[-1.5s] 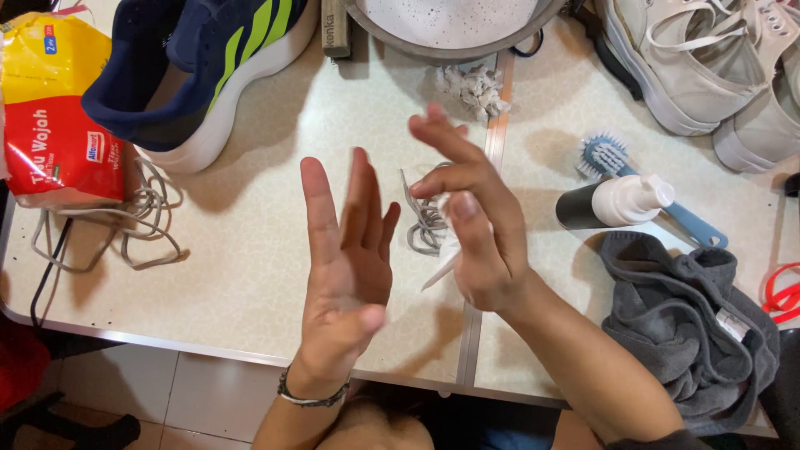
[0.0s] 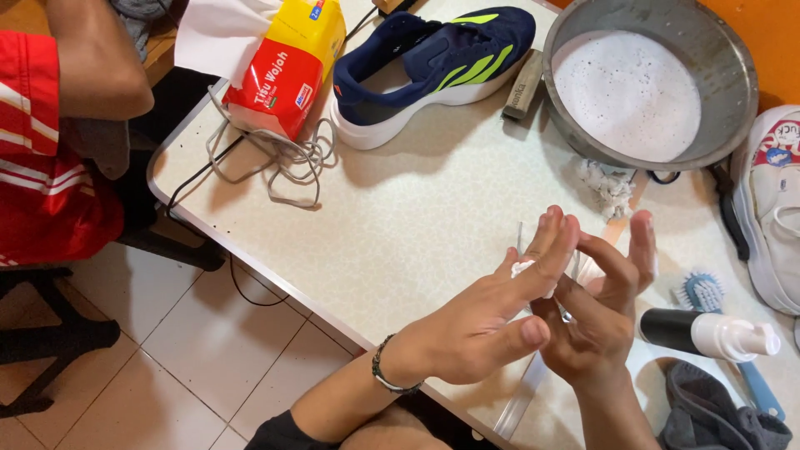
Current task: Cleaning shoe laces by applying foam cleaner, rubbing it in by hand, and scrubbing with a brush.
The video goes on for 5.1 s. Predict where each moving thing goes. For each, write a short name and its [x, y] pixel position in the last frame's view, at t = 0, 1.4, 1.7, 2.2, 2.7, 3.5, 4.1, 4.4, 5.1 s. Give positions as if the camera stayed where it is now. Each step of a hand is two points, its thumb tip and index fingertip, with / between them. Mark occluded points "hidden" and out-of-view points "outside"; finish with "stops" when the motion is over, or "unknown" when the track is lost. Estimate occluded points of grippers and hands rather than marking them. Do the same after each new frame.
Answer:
crumpled white tissue: [528, 271] [535, 263] [524, 269] [516, 235] [549, 262] [540, 296] [575, 276] [565, 268] [567, 344]
left hand: [542, 325]/[572, 224] [455, 310]/[522, 206] [456, 299]/[502, 191] [502, 248]/[509, 219] [536, 282]/[529, 246] [538, 290]/[528, 284] [567, 321]/[572, 282] [572, 292]/[569, 295] [570, 365]/[563, 339]
right hand: [545, 280]/[533, 278] [521, 290]/[492, 272] [530, 287]/[514, 281] [527, 269]/[538, 235] outside/[678, 295] outside/[605, 257] outside/[650, 194] outside/[638, 197] outside/[600, 295]

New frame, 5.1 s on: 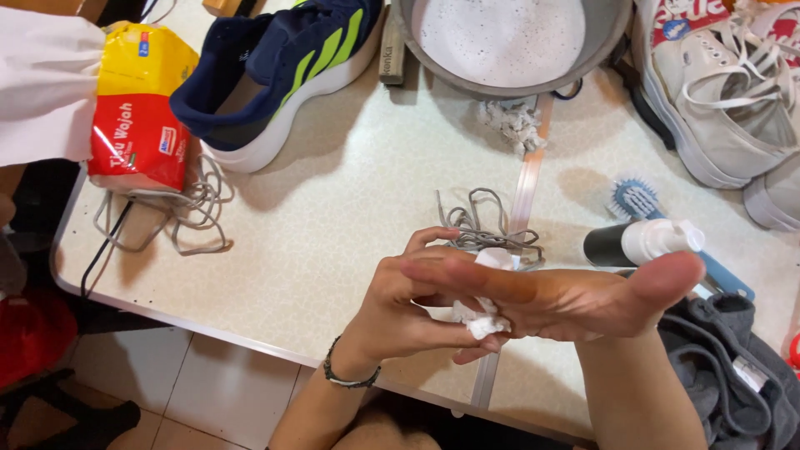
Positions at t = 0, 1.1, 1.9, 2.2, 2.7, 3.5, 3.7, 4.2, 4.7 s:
crumpled white tissue: [484, 312] [471, 306] [490, 278] [532, 288] [518, 259] [566, 329] [532, 282] [518, 281] [534, 285]
left hand: [492, 332]/[477, 308] [481, 308]/[488, 292] [484, 323]/[481, 285] [551, 328]/[541, 308] [524, 299]/[510, 262] [542, 344]/[540, 320] [522, 308]/[516, 290] [521, 320]/[521, 305] [523, 319]/[526, 297]
right hand: [692, 259]/[453, 272] [717, 325]/[485, 238] [730, 273]/[681, 145] [651, 197]/[644, 146] [585, 157]/[539, 141] [601, 174]/[575, 154] [646, 249]/[577, 174] [711, 365]/[643, 177] [706, 366]/[661, 172]

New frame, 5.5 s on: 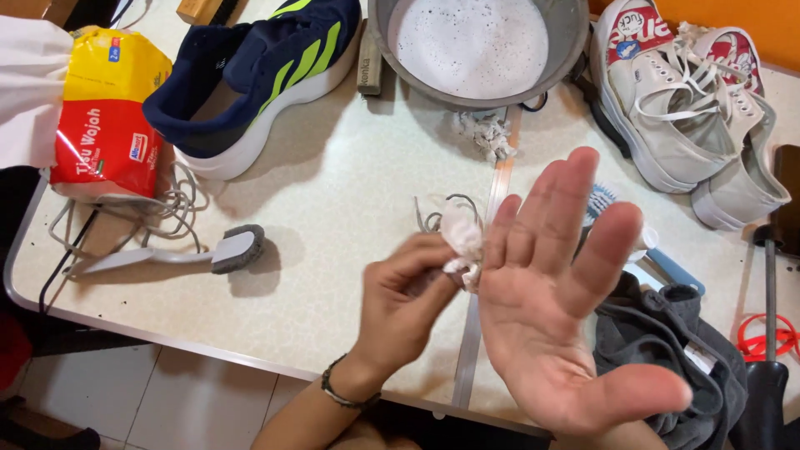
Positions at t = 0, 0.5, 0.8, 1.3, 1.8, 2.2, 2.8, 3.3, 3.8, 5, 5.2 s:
crumpled white tissue: [462, 244] [474, 253] [341, 188] [427, 249] [535, 154] [552, 137] stops
grey shoelace: [434, 219] [434, 219] [434, 219] [434, 219] [434, 219] [434, 219] [434, 219] [478, 243] [423, 265] [461, 201] [474, 188]
grey long-handled scrub brush: [188, 256] [188, 256] [188, 256] [188, 256] [188, 256] [200, 265] [448, 276] [552, 328] [559, 339] stops
left hand: [456, 262]/[460, 247] [457, 269]/[458, 250] [332, 204]/[327, 182] [407, 253]/[398, 213] [168, 297]/[176, 251] [192, 275]/[180, 273] [437, 317]/[448, 302] [462, 236]/[457, 237] [437, 283]/[430, 275] [386, 263]/[394, 266] [343, 249]/[353, 263]
right hand: [689, 409]/[639, 220] [483, 304]/[484, 167] [436, 273]/[394, 253] [419, 267]/[411, 226] [502, 207]/[518, 145] [468, 301]/[469, 259] [454, 327]/[436, 298] [564, 366]/[565, 339] [440, 288]/[493, 223] [637, 205]/[583, 239] [741, 190]/[739, 254]

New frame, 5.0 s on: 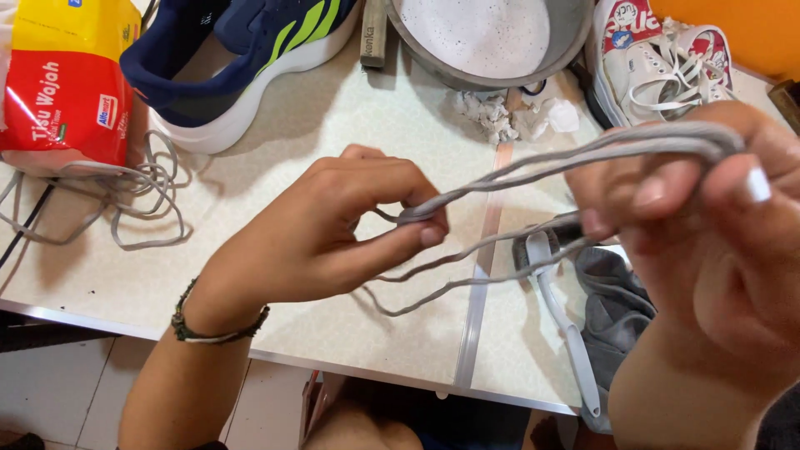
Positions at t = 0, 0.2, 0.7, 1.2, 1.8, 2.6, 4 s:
grey shoelace: [538, 169] [529, 159] [555, 178] [543, 185] [444, 193] [442, 216] [442, 211]
left hand: [440, 237]/[441, 241] [379, 225]/[383, 240] [418, 260]/[432, 245] [435, 255]/[447, 281] [354, 263]/[362, 255] [409, 316]/[397, 325] [407, 304]/[412, 309]
right hand: [724, 170]/[651, 207] [781, 161]/[765, 221] unknown

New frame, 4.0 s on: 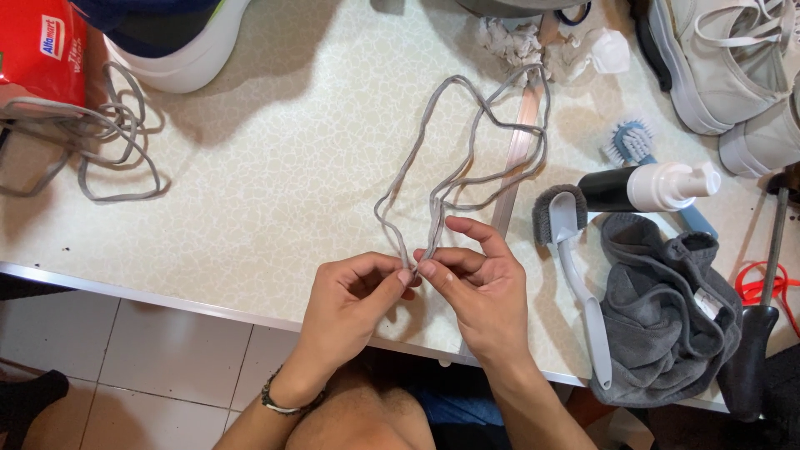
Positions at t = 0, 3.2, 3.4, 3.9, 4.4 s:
grey shoelace: [456, 169] [389, 234] [388, 230] [409, 189] [408, 189]
right hand: [422, 265]/[444, 225] [765, 282]/[769, 269] [574, 261]/[617, 245] [467, 255]/[588, 185] [469, 258]/[610, 180]

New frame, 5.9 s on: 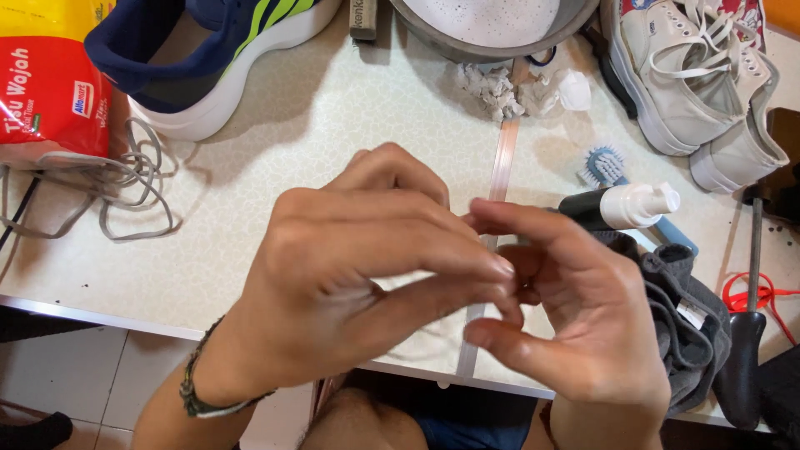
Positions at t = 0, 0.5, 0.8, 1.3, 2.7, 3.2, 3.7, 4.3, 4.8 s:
grey shoelace: [481, 269] [449, 219] [417, 207] [420, 209] [410, 221] [425, 196] [424, 194] [421, 193] [425, 179]
grey long-handled scrub brush: [532, 237] [532, 237] [532, 237] [532, 237] [532, 237] [548, 284] [441, 306] [429, 308] [440, 252]
left hand: [499, 289]/[504, 273] [410, 319]/[410, 329] [364, 303]/[365, 307] [363, 321]/[366, 318] [352, 310]/[356, 306] [364, 308]/[357, 313] [375, 312]/[361, 313] [362, 309]/[361, 292] [364, 301]/[366, 301]
right hand: [469, 311]/[487, 210] [434, 260]/[417, 251] [494, 285]/[523, 252] [413, 329]/[375, 289] [485, 153]/[455, 130] [555, 307]/[566, 282] [457, 331]/[426, 296] [416, 318]/[412, 301] [430, 272]/[420, 248]

